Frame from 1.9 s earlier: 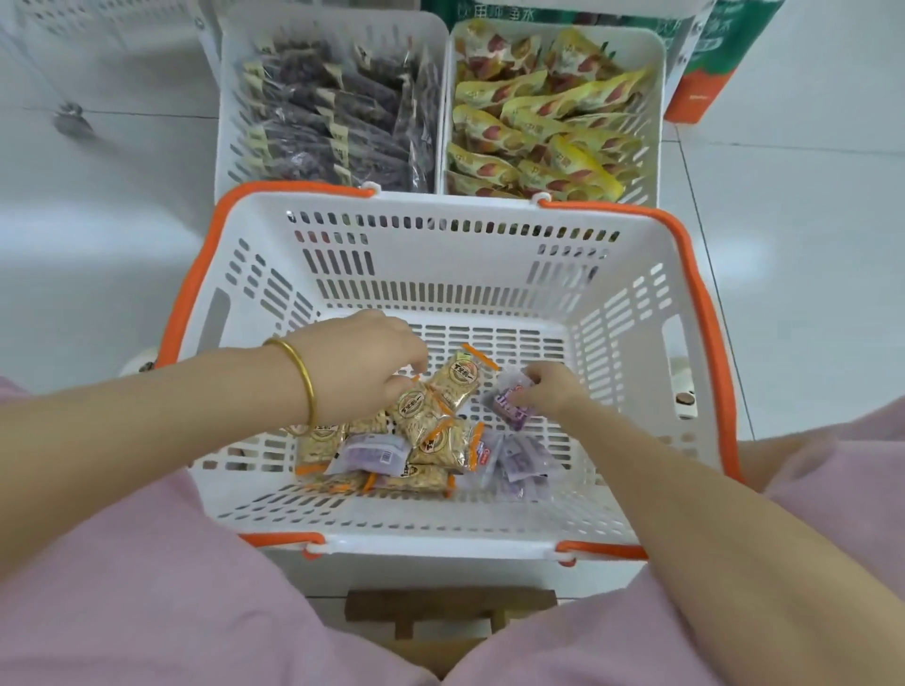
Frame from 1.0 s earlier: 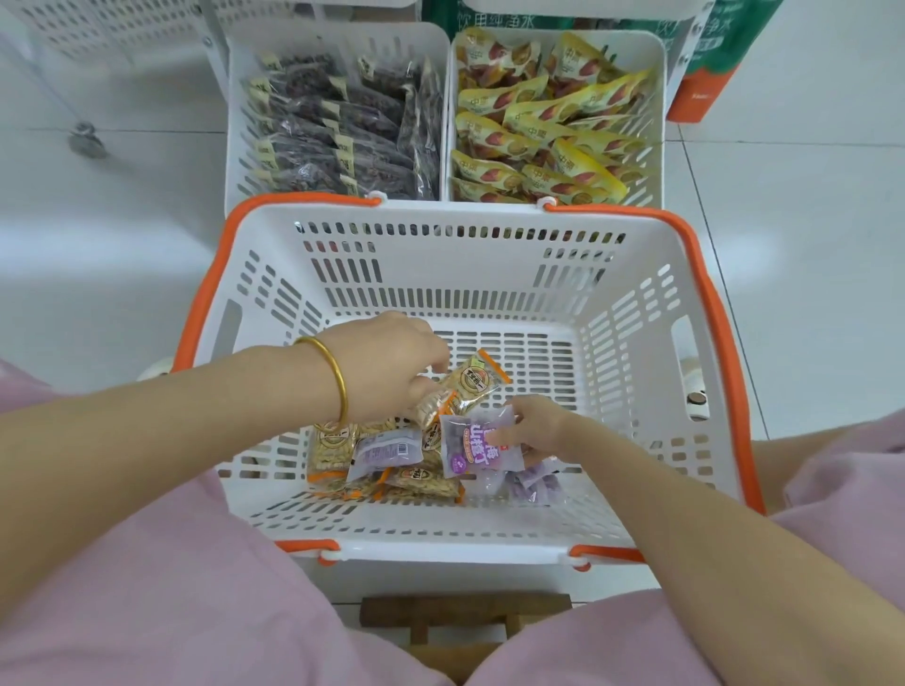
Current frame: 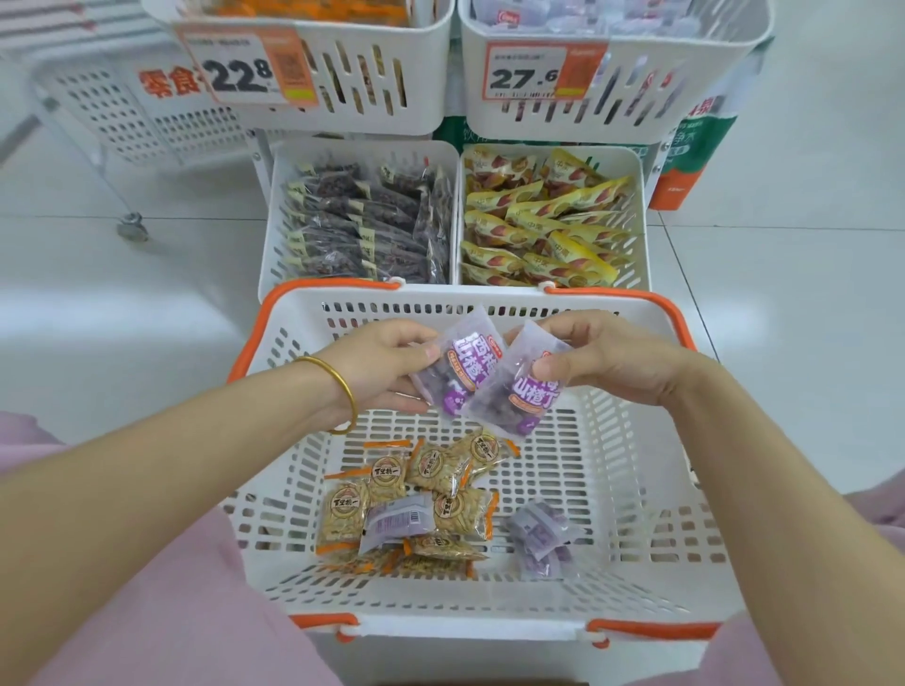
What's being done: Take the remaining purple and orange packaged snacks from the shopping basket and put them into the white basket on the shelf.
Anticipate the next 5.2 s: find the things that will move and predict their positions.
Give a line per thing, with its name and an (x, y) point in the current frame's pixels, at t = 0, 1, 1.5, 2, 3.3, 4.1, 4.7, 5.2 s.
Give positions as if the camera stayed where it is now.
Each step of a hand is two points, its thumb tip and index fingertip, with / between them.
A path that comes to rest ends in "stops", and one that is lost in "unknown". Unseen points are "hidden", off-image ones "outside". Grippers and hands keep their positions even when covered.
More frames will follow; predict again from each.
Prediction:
purple snack packet: (522, 382) outside outside outside hidden hidden hidden hidden
purple snack packet: (460, 365) outside outside outside hidden hidden hidden hidden
purple snack packet: (542, 528) (542, 528) (542, 528) (542, 528) (542, 528) (536, 530) (485, 462) (476, 441)
left hand: (440, 352)/(454, 359) outside outside outside (498, 277)/(510, 264) (435, 448)/(448, 430) (465, 457)/(459, 449) (453, 437)/(447, 434)
right hand: (529, 378)/(512, 366) outside outside outside (580, 187)/(561, 176) (524, 506)/(541, 493) (510, 396)/(491, 445) (521, 562)/(534, 569)

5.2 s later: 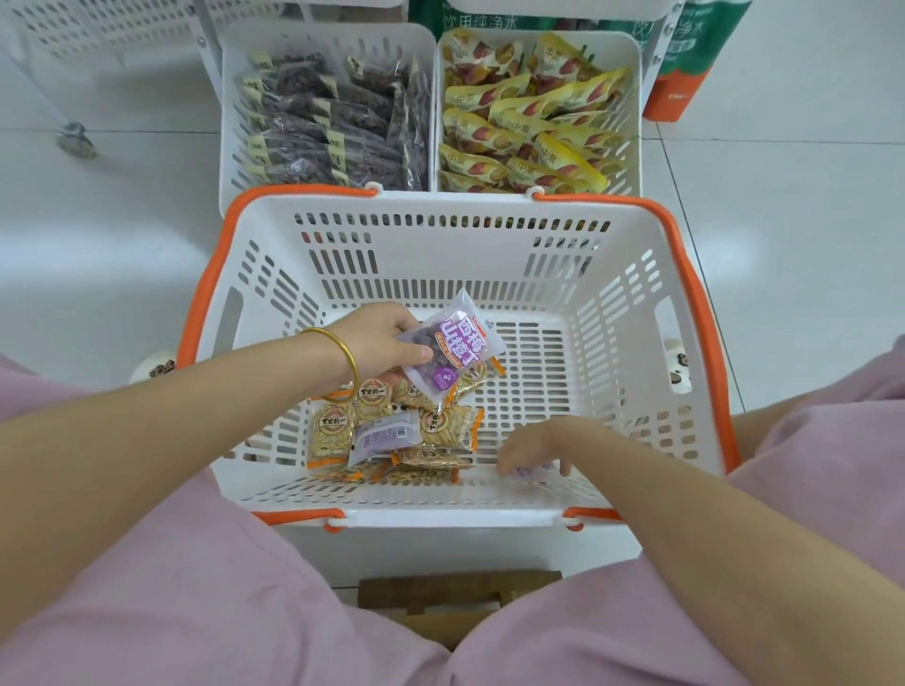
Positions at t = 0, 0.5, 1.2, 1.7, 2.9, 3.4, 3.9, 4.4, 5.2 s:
purple snack packet: (452, 348) (458, 335) (569, 1) outside outside outside outside outside hidden
purple snack packet: (533, 470) (528, 415) (556, 178) outside outside outside outside outside hidden
left hand: (430, 348)/(425, 345) (436, 337)/(432, 335) (545, 186)/(535, 110) outside outside outside outside outside outside
right hand: (500, 469)/(512, 475) (499, 423)/(501, 411) (556, 144)/(571, 108) outside outside outside outside outside outside

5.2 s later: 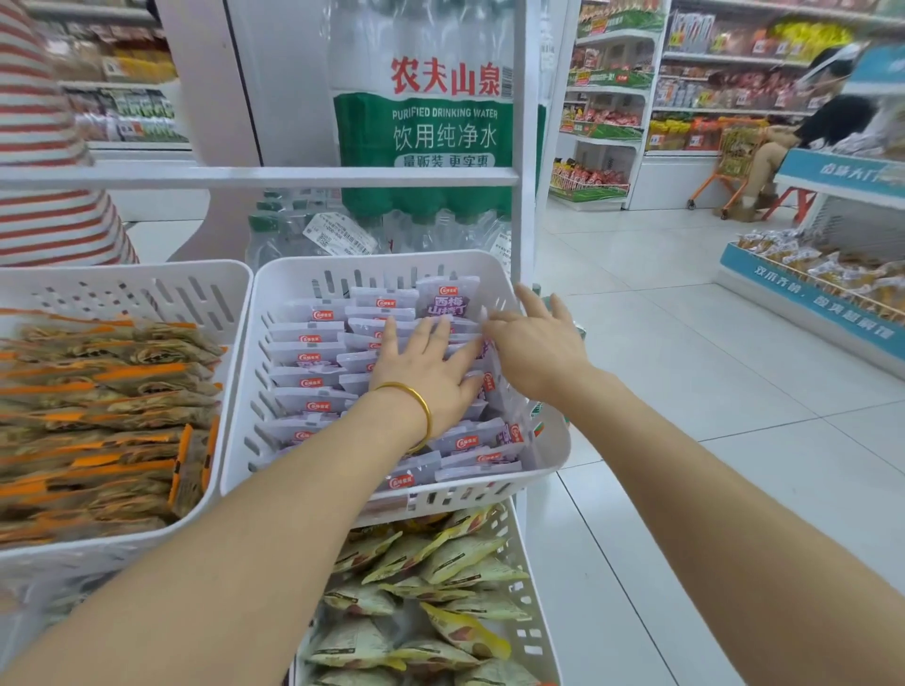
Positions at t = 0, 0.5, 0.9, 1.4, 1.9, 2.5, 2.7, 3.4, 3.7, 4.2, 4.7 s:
purple snack packet: outside outside outside outside outside (370, 577) (529, 330) (481, 267) (488, 279) (480, 290) (476, 323)
left hand: (478, 366)/(479, 328) outside outside outside outside (358, 598)/(317, 510) (426, 338)/(409, 298) (416, 306)/(423, 296) (434, 304)/(456, 285) (444, 336)/(485, 327) (456, 324)/(456, 292)
right hand: (512, 341)/(480, 316) outside/(305, 661) outside outside outside (361, 620)/(368, 512) (517, 342)/(541, 313) (512, 272)/(498, 246) (507, 279)/(503, 259) (514, 284)/(494, 248) (508, 312)/(477, 291)

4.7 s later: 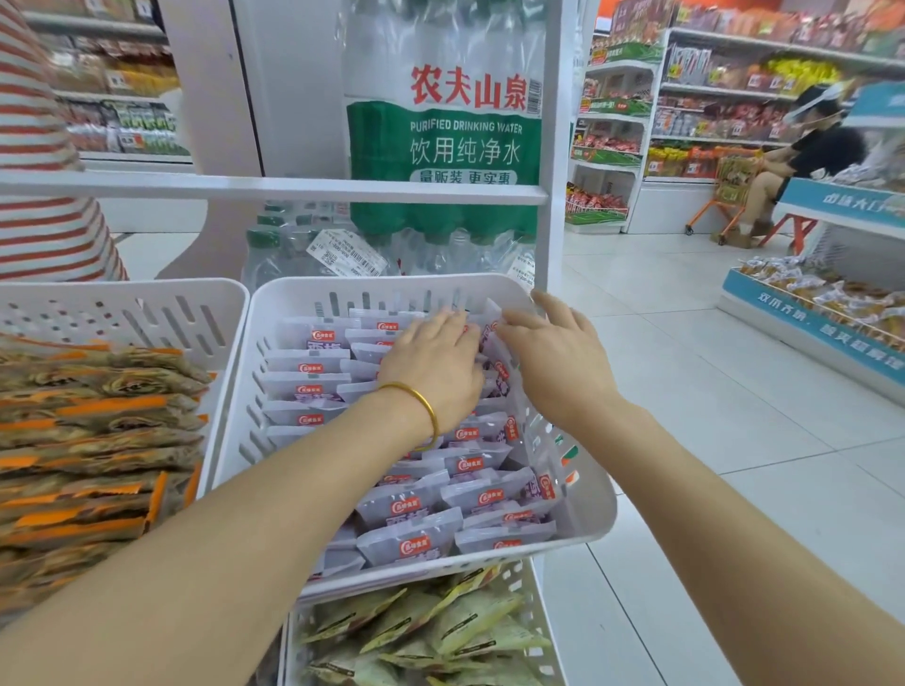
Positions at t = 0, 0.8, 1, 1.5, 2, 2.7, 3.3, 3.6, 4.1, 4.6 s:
left hand: (475, 355)/(473, 319) outside outside unknown
right hand: (534, 343)/(498, 319) outside outside outside outside outside outside outside outside outside

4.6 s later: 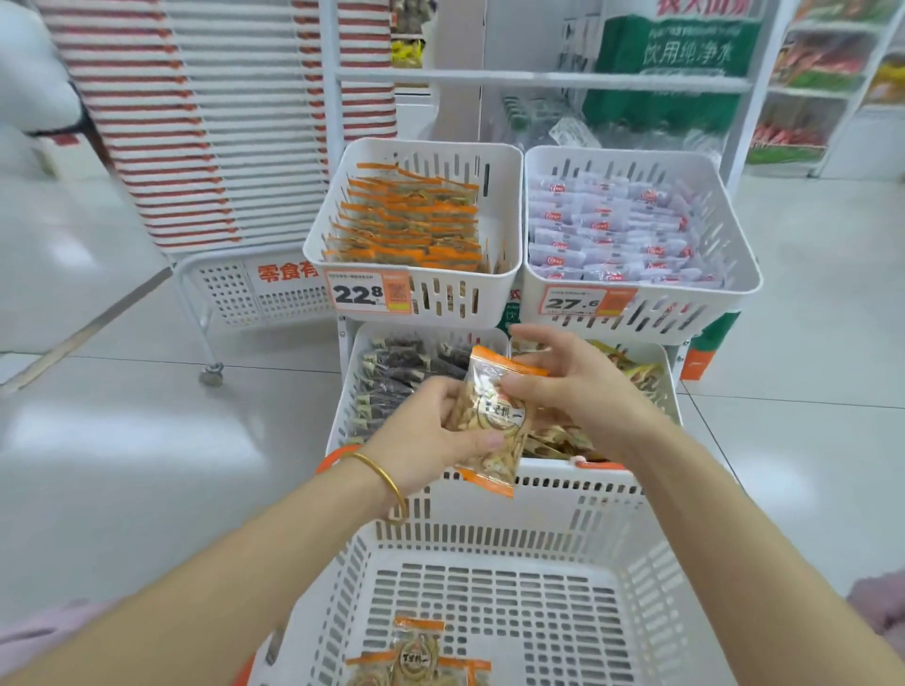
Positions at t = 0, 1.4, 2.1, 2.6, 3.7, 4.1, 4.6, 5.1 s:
orange-edged snack packet: (489, 417) (482, 228) (479, 221) hidden hidden hidden hidden hidden
orange-edged snack packet: (498, 421) (487, 234) (483, 225) hidden hidden hidden hidden hidden
orange-edged snack packet: (452, 675) (452, 675) (452, 675) (452, 675) (479, 527) (483, 478) (539, 485) (510, 474)
orange-edged snack packet: hidden hidden hidden (461, 683) (474, 523) (492, 519) (470, 483) (506, 498)
left hand: (505, 434)/(482, 391) (473, 250)/(466, 245) (455, 306)/(453, 307) (414, 600)/(419, 566) (467, 516)/(431, 489) (484, 465)/(459, 471) (447, 442)/(449, 442) (527, 479)/(510, 472)
right hand: (499, 382)/(501, 340) (496, 205)/(487, 197) (527, 255)/(494, 219) (470, 683)/(462, 635) (487, 531)/(512, 531) (500, 492)/(525, 499) (545, 472)/(543, 436) (512, 450)/(533, 443)

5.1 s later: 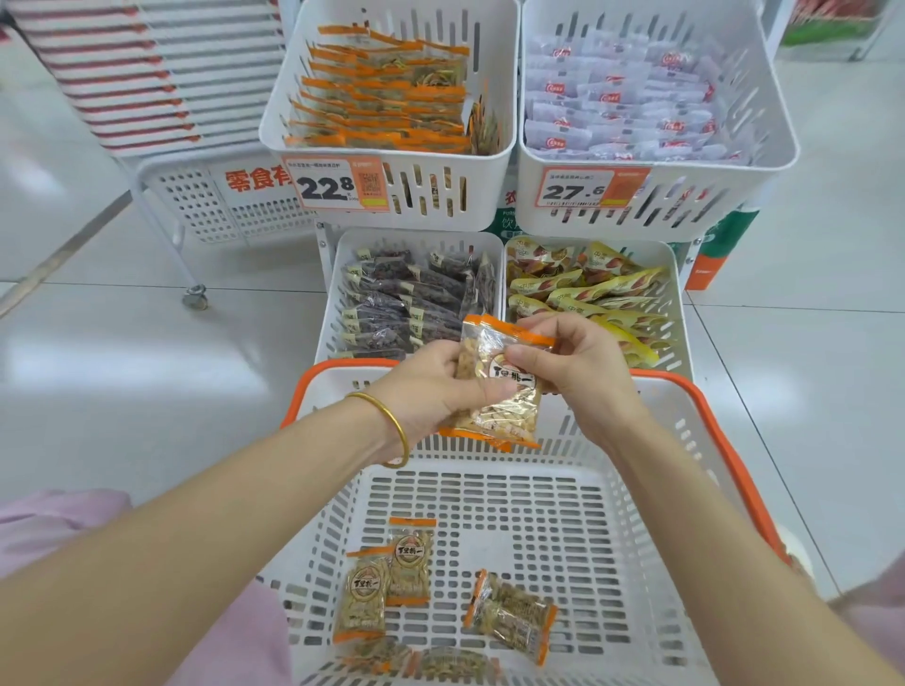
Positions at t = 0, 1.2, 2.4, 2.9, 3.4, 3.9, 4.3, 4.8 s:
orange-edged snack packet: (502, 382) (487, 129) hidden hidden hidden hidden hidden hidden
orange-edged snack packet: (484, 386) (478, 115) hidden hidden hidden hidden hidden hidden
orange-edged snack packet: (511, 615) hidden (506, 615) (496, 607) (412, 583) (456, 455) (454, 422) (510, 394)
orange-edged snack packet: (409, 560) (409, 560) (409, 560) (409, 560) (406, 553) (417, 491) (437, 424) (422, 396)
left hand: (518, 381)/(500, 377) (462, 106)/(485, 100) (418, 514)/(428, 488) (371, 510)/(380, 485) (351, 511)/(359, 490) (445, 474)/(427, 433) (456, 421)/(469, 403) (423, 376)/(419, 373)
right hand: (502, 353)/(525, 345) (484, 57)/(475, 44) (506, 603)/(491, 548) (508, 611)/(484, 558) (423, 565)/(417, 517) (450, 471)/(428, 407) (447, 399)/(452, 376) (507, 369)/(494, 381)

